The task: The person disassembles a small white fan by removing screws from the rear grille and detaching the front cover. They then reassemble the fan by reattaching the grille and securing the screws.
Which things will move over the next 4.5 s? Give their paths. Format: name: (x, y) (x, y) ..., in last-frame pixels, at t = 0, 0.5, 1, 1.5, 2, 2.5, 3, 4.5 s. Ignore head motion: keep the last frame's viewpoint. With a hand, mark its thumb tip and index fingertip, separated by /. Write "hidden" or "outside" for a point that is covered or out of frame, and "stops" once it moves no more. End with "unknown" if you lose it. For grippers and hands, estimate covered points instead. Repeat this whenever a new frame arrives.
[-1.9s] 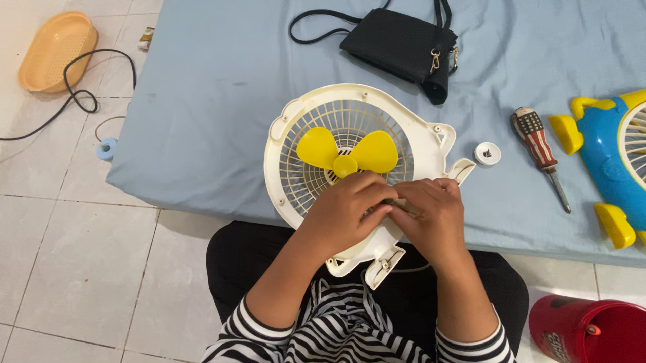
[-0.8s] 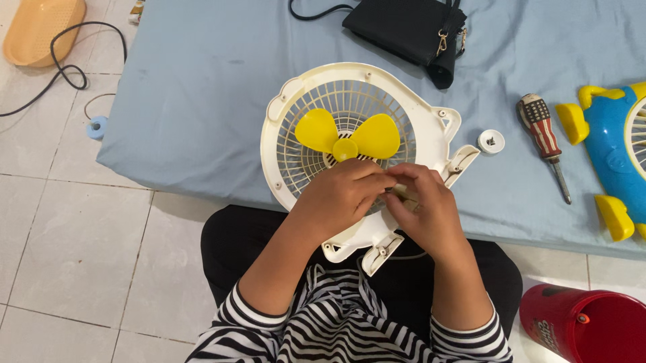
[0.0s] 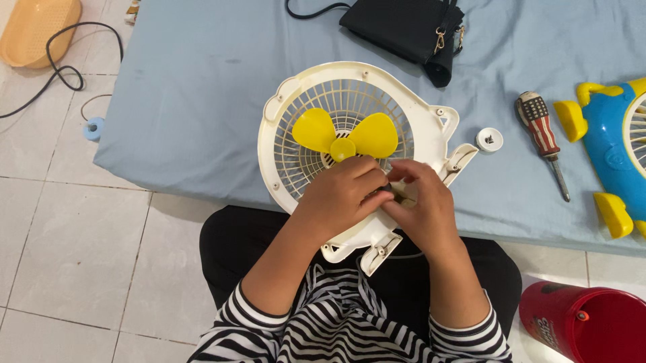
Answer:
small dark-tipped screwdriver: (398, 193) (397, 191) (398, 195) (394, 191) (398, 192) (398, 193) (397, 193) (385, 196)
left hand: (388, 198)/(384, 184) (386, 197)/(388, 181) (385, 194)/(385, 180) (377, 190)/(386, 178) (386, 195)/(390, 180) (384, 196)/(390, 180) (384, 195)/(391, 178) (345, 188)/(346, 169)
right hand: (381, 196)/(397, 163) (386, 195)/(398, 162) (384, 195)/(392, 164) (386, 195)/(393, 162) (383, 196)/(393, 159) (383, 195)/(394, 160) (384, 195)/(397, 163) (372, 202)/(378, 186)

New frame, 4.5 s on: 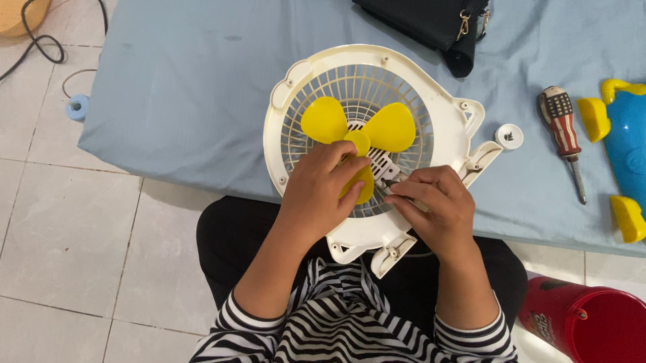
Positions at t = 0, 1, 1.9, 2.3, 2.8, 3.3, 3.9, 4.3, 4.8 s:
right hand: (388, 198)/(398, 182) (397, 195)/(400, 182) (400, 196)/(413, 188) (393, 196)/(402, 185) (391, 196)/(401, 187) (399, 198)/(393, 185) (388, 199)/(397, 187) (402, 200)/(408, 196) (396, 197)/(400, 189)

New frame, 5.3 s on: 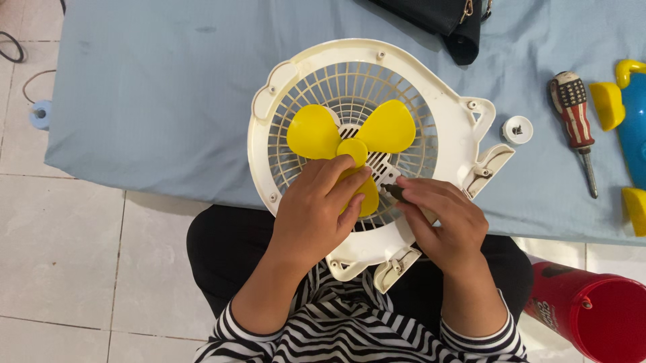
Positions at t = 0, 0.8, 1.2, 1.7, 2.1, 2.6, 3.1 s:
right hand: (396, 202)/(406, 191) (398, 203)/(403, 194) (392, 210)/(405, 196) (403, 208)/(407, 198) (390, 211)/(400, 201) (410, 211)/(425, 205) (402, 211)/(414, 204)

